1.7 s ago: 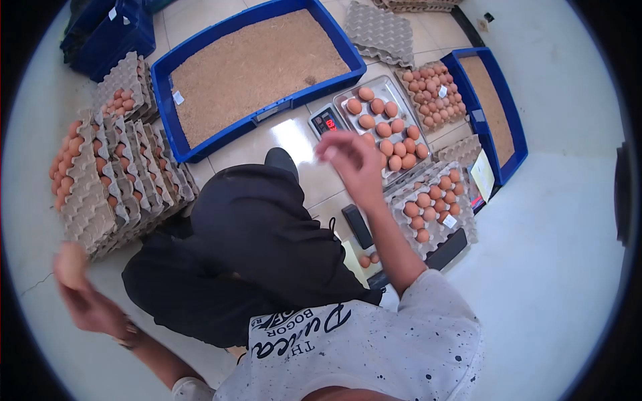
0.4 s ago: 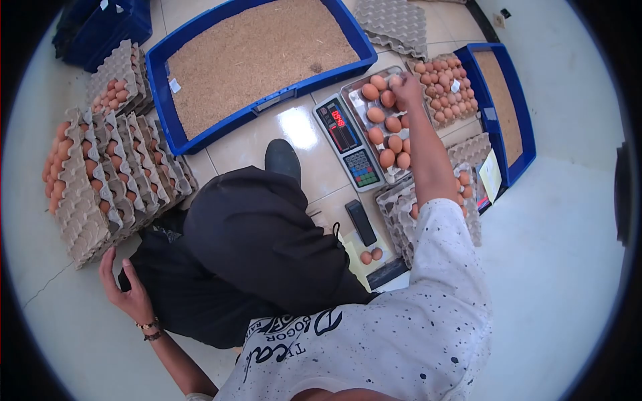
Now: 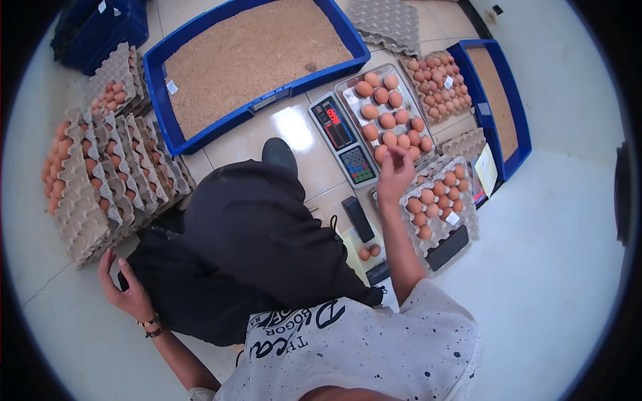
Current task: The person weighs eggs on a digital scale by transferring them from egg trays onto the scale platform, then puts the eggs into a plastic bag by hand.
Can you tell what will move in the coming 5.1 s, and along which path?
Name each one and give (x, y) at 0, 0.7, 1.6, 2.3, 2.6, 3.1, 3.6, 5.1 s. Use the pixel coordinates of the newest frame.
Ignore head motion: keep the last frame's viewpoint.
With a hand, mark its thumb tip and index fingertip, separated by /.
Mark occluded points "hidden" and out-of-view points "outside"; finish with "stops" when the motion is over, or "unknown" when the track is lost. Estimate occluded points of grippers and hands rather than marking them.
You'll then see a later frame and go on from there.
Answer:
empty grey egg tray: (385, 22) (385, 22) (385, 22) (385, 22) (385, 22) (385, 22) (385, 22) outside
brown egg: hidden hidden (48, 182) (92, 197) (269, 198) (419, 100) (410, 100) (407, 105)
left hand: (118, 261)/(108, 252) (72, 264)/(64, 258) (54, 187)/(45, 180) (95, 222)/(73, 194) (250, 224)/(262, 176) (181, 163)/(180, 130) (180, 164)/(182, 132) (199, 177)/(198, 157)
right hand: (387, 151)/(390, 148) (373, 167)/(373, 164) (358, 179)/(357, 173) (315, 171)/(314, 152) (253, 217)/(230, 172) (414, 98)/(420, 91) (408, 101)/(414, 94) (403, 11)/(402, 7)

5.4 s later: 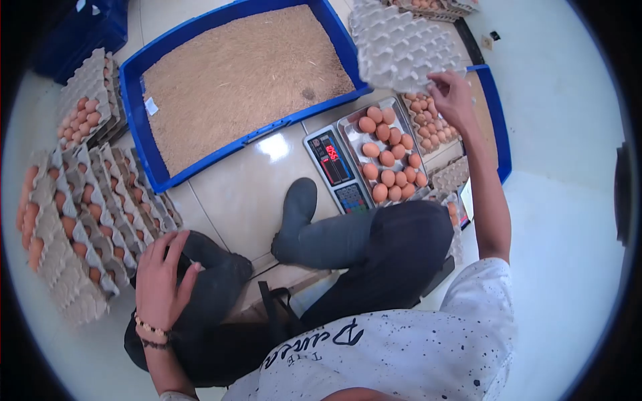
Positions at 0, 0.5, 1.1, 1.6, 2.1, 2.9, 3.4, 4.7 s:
empty grey egg tray: (403, 48) (251, 256) (240, 211) (233, 197) (230, 187) (230, 186) (232, 192) (227, 185)
left hand: (193, 268)/(183, 234) (170, 249)/(189, 241) (216, 220)/(186, 213) (208, 208)/(180, 201) (208, 200)/(177, 192) (212, 205)/(182, 196) (211, 210)/(184, 200) (216, 211)/(181, 207)
right hand: (433, 87)/(430, 79) (285, 296)/(276, 285) (261, 259)/(255, 249) (252, 245)/(246, 235) (250, 233)/(244, 225) (249, 236)/(250, 225) (249, 161)/(252, 131) (371, 133)/(375, 119)

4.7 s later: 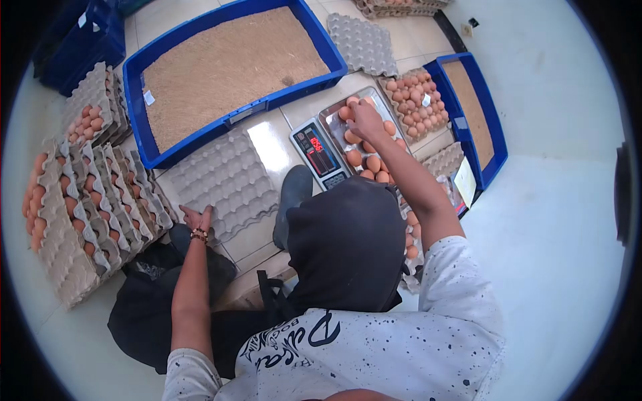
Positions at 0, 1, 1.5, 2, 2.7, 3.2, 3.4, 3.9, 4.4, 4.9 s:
empty grey egg tray: (221, 183) (221, 185) (223, 184) (220, 178) (202, 199) stops
brown egg: (366, 178) (366, 178) (366, 178) (366, 178) (366, 178) (376, 175) (384, 172) (451, 149) (172, 195) (31, 263)
left hand: (210, 207)/(178, 205) (208, 206)/(178, 206) (207, 205)/(178, 206) (202, 205)/(178, 209) (235, 211)/(225, 197) (196, 253)/(183, 220) (168, 272)/(160, 235) (31, 211)/(29, 210) (18, 227)/(20, 212) unknown
right hand: (349, 119)/(352, 106) (339, 112)/(349, 105) (347, 109)/(355, 102) (391, 167)/(389, 164) (370, 195)/(383, 184) (383, 178)/(378, 173) (402, 179)/(384, 172) (491, 112)/(430, 99) (186, 136)/(163, 152) (41, 258)/(30, 231)

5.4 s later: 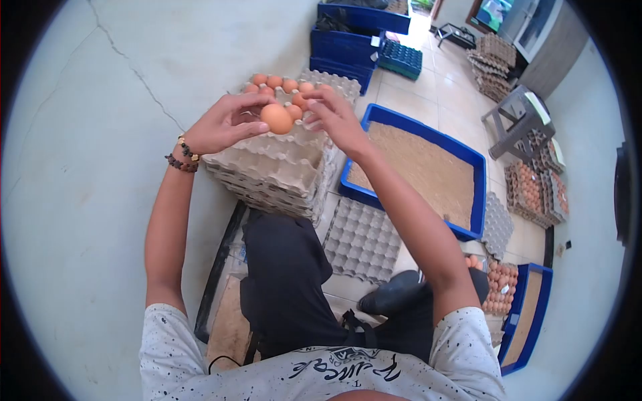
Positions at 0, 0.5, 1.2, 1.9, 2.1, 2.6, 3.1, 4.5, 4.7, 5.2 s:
brown egg: (277, 118) (510, 208) (455, 312) stops
left hand: (268, 126)/(279, 103) (360, 175)/(370, 143) (340, 178)/(351, 151) (340, 179)/(351, 153) unknown
right hand: (310, 104)/(303, 95) (525, 206)/(506, 191) (449, 315)/(459, 311) (446, 314)/(454, 311) (446, 313)/(455, 311) (450, 312)/(458, 310) (447, 313)/(455, 310) (455, 313)/(459, 311) (452, 314)/(457, 312) (455, 309)/(459, 308)

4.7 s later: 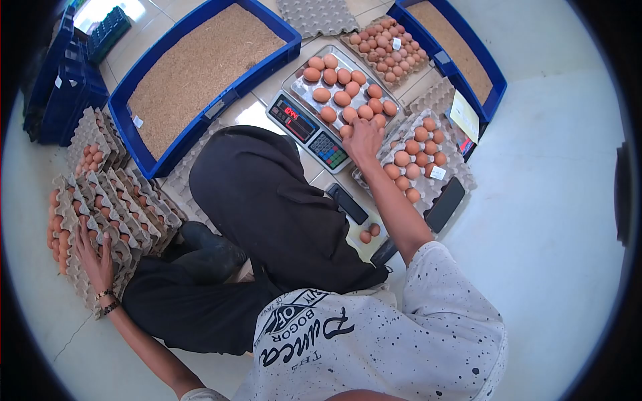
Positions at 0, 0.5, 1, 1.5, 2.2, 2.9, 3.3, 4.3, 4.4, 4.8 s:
brown egg: (346, 131) (345, 127) (340, 130) (367, 92) (360, 96) stops
brown egg: (352, 88) (352, 88) (352, 88) (352, 88) (352, 88) (350, 86) (362, 113) (338, 154) (336, 154) hidden
right hand: (351, 134)/(354, 126) (345, 129)/(351, 122) (348, 120)/(333, 121) (363, 95)/(369, 85) (357, 95)/(365, 88) (352, 80)/(354, 81) (367, 103)/(357, 104) (333, 140)/(332, 135) (331, 137)/(330, 133) (334, 131)/(337, 126)

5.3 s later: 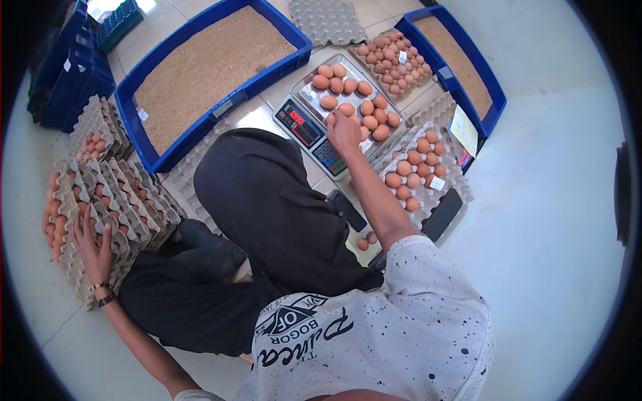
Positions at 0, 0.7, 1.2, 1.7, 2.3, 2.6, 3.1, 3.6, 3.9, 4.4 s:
brown egg: hidden hidden (62, 224) (62, 224) (62, 224) (57, 207) (47, 156) (309, 72) (336, 120) (335, 123)
brown egg: hidden (326, 143) (160, 182) (77, 214) (70, 241) (70, 241) (70, 241) hidden hidden hidden
brown egg: (332, 120) (301, 110) (88, 225) (60, 264) (67, 253) (68, 249) (68, 249) hidden hidden hidden
left hand: (103, 226)/(87, 208) (117, 222)/(99, 184) (75, 253)/(67, 223) (58, 269)/(53, 266) (64, 265)/(58, 260) (64, 268)/(59, 262) (67, 261)/(57, 254) (65, 254)/(57, 243) stops
right hand: (331, 124)/(335, 115) (309, 126)/(303, 93) (95, 213)/(91, 179) (66, 228)/(67, 213) (55, 241)/(56, 230) (54, 238)/(52, 222) (33, 161)/(34, 172) (308, 72)/(299, 69) (336, 125)/(332, 110) (337, 132)/(333, 116)

